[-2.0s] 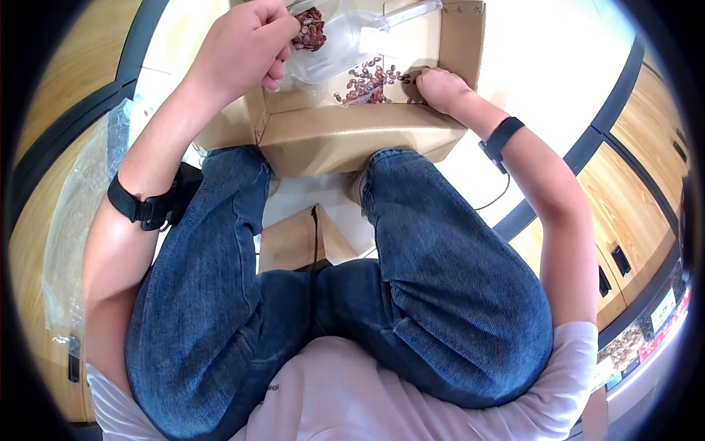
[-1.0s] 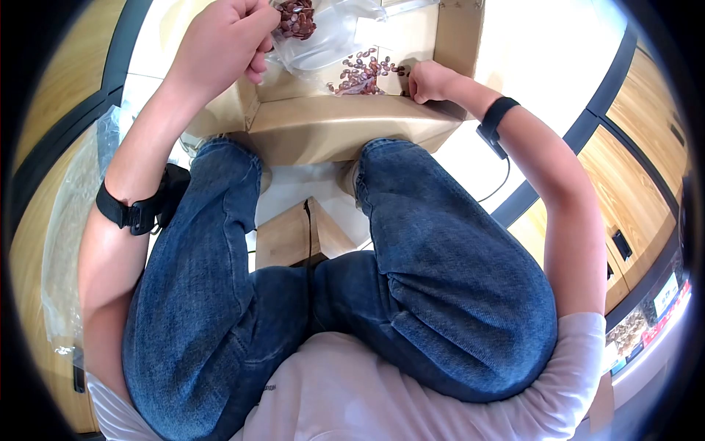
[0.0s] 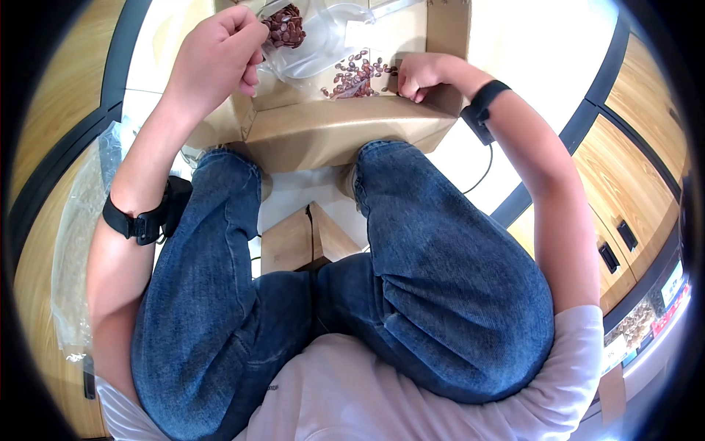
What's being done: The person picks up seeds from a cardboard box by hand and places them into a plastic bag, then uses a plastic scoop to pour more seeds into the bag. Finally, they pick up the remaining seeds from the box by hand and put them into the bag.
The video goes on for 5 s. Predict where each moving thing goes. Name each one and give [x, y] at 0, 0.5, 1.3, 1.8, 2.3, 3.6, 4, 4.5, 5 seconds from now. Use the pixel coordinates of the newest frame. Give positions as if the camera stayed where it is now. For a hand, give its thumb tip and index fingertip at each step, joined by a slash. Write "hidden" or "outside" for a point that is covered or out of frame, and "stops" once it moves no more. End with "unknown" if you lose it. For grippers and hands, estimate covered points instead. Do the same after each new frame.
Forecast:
left hand: [268, 20]/[254, 43] [272, 24]/[261, 44] [254, 30]/[251, 49] [262, 23]/[250, 46] unknown
right hand: [403, 91]/[402, 90] [289, 14]/[288, 28] [386, 73]/[384, 57] [362, 87]/[343, 75] [342, 97]/[349, 95] [422, 63]/[423, 64] [417, 70]/[419, 73] [369, 51]/[380, 47] [373, 51]/[371, 45]

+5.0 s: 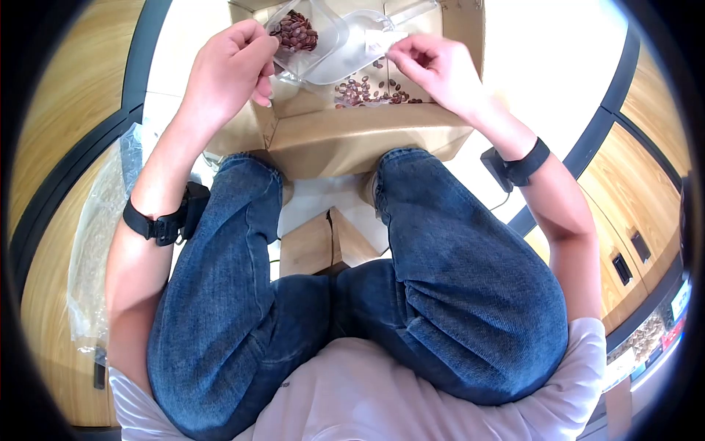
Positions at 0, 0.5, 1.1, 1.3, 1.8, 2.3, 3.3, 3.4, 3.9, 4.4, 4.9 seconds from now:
clear plastic pouch of seeds: [296, 34] [292, 32] [267, 28] [260, 29] [243, 35] [290, 33] [295, 38] [288, 39] [284, 36] [282, 35] [271, 37]
clear plastic scoop: [357, 36] [357, 36] [357, 36] [357, 36] [357, 36] [357, 36] [351, 22] [344, 14] [346, 23] stops
crumpled clear plastic liner: [297, 85] [297, 85] [297, 85] [297, 85] [297, 85] [297, 85] [327, 71] [327, 71] [291, 91] stops
left hand: [276, 34]/[268, 53] [272, 30]/[263, 53] [229, 22]/[226, 45] [211, 25]/[207, 51] [173, 29]/[175, 68] [250, 32]/[245, 55] [260, 33]/[253, 58] [257, 34]/[249, 58] [246, 30]/[237, 59] [248, 24]/[242, 52] [240, 24]/[234, 52]
right hand: [393, 61]/[391, 54] [388, 93]/[388, 91] [332, 9]/[335, 18] [317, 4]/[320, 15] outside/[296, 1] [417, 68]/[404, 68] [375, 32]/[382, 32] [369, 22]/[375, 21] [366, 61]/[356, 54] [358, 82]/[339, 77] [338, 113]/[343, 108]

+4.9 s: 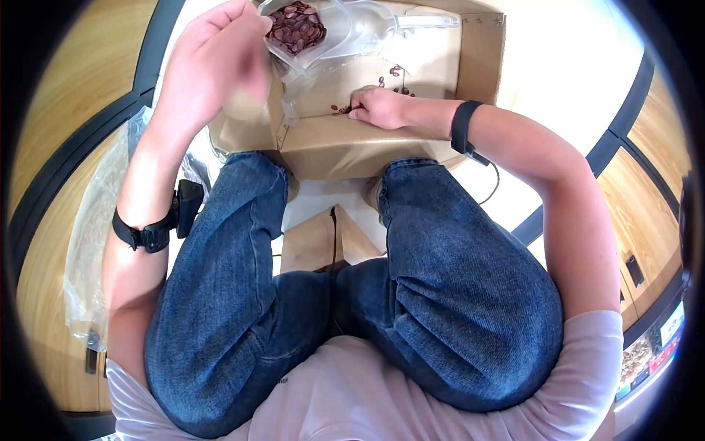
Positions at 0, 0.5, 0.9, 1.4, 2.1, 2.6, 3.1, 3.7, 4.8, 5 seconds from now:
clear plastic pouch of seeds: [298, 31] [300, 39] [297, 58] [283, 66] [270, 66] [270, 67] [274, 66] [284, 84] [284, 63] [284, 62]
left hand: [266, 12]/[256, 43] [279, 25]/[266, 51] [281, 41]/[268, 67] [261, 63]/[260, 80] [252, 61]/[250, 77] [254, 61]/[250, 77] [256, 61]/[252, 77] [264, 60]/[256, 81] [261, 57]/[256, 76] [262, 56]/[254, 76]
right hand: [351, 112]/[356, 107] [370, 36]/[382, 58] [301, 29]/[287, 55] [350, 99]/[327, 93] [356, 110]/[349, 111] [370, 114]/[363, 110] [382, 115]/[375, 113] [293, 64]/[279, 62] [372, 109]/[383, 105] [362, 109]/[380, 109]

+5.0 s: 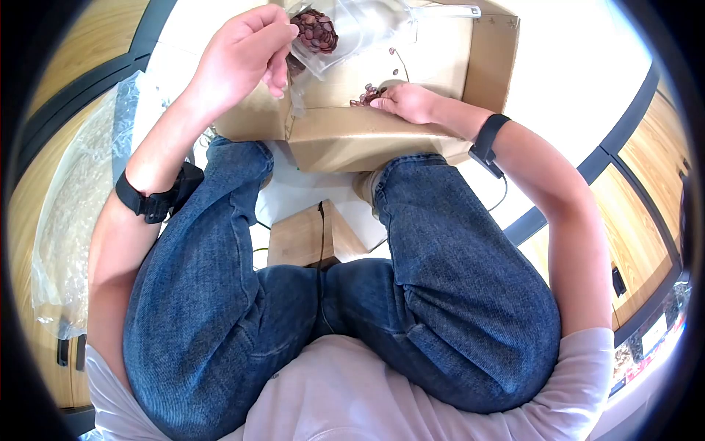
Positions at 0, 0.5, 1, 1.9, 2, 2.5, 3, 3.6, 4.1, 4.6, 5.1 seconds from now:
clear plastic pouch of seeds: [317, 34] [314, 39] [308, 37] [323, 32] [321, 32] [327, 26] [323, 28] [309, 29] [314, 31] [319, 35] [321, 63]
small white packet: hidden hidden [412, 61] [444, 42] [451, 34] hidden hidden [450, 32] stops
right hand: [371, 101]/[388, 104] [362, 11]/[360, 30] [426, 43]/[411, 40] [444, 30]/[452, 26] [455, 26]/[459, 19] [404, 51]/[390, 28] [400, 51]/[394, 43] [386, 86]/[378, 84] [374, 103]/[371, 102] [386, 102]/[383, 106] [350, 13]/[329, 28]

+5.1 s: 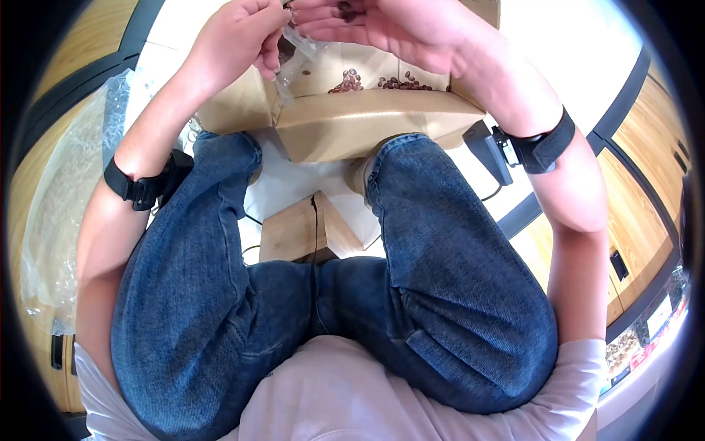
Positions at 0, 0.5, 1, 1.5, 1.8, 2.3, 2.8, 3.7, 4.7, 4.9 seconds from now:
clear plastic pouch of seeds: [304, 42] [298, 24] [290, 24] [275, 27] [284, 26] [288, 24] [287, 27] [289, 19] [293, 10] [292, 10]
left hand: [287, 10]/[274, 29] [281, 12]/[271, 29] [278, 15]/[270, 33] [267, 18]/[259, 36] [271, 16]/[265, 33] [274, 11]/[266, 29] [271, 13]/[263, 31] [271, 15]/[264, 30] [267, 8]/[255, 31] [263, 4]/[249, 27]
right hand: outside/[310, 6] [443, 47]/[440, 57] [421, 68]/[417, 72] [433, 62]/[439, 65] [441, 78]/[446, 83] [451, 83]/[452, 85] [444, 60]/[445, 63] [446, 79]/[449, 81] [456, 97]/[453, 86] [458, 96]/[456, 86]

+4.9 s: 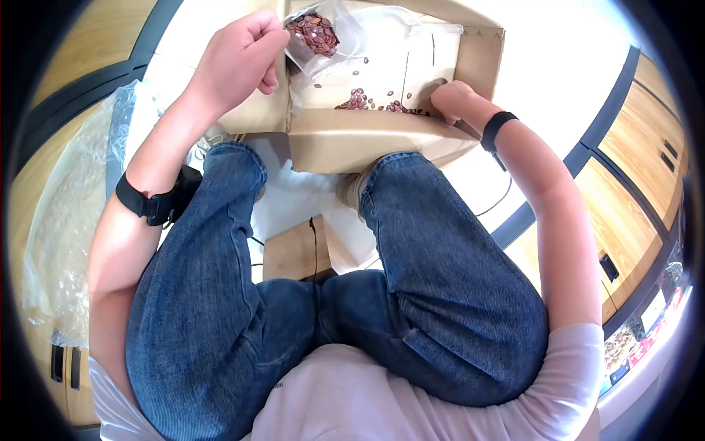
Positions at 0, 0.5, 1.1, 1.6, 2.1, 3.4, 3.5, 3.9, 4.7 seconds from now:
clear plastic pouch of seeds: [316, 36] [322, 41] [318, 33] [324, 29] [330, 30] [340, 30] [340, 29] [336, 27] [333, 28]
left hand: [289, 27]/[274, 49] [301, 29]/[286, 50] [291, 27]/[280, 46] [294, 21]/[284, 39] [294, 21]/[286, 39] [307, 20]/[295, 40] [308, 21]/[297, 40] [303, 21]/[291, 40] [302, 24]/[294, 42]
right hand: [453, 118]/[451, 109] [364, 55]/[363, 49] [401, 47]/[395, 61] [328, 88]/[325, 81] [327, 86]/[323, 84] [385, 78]/[383, 69] [375, 80]/[371, 67] [361, 74]/[367, 68] [379, 58]/[386, 68]

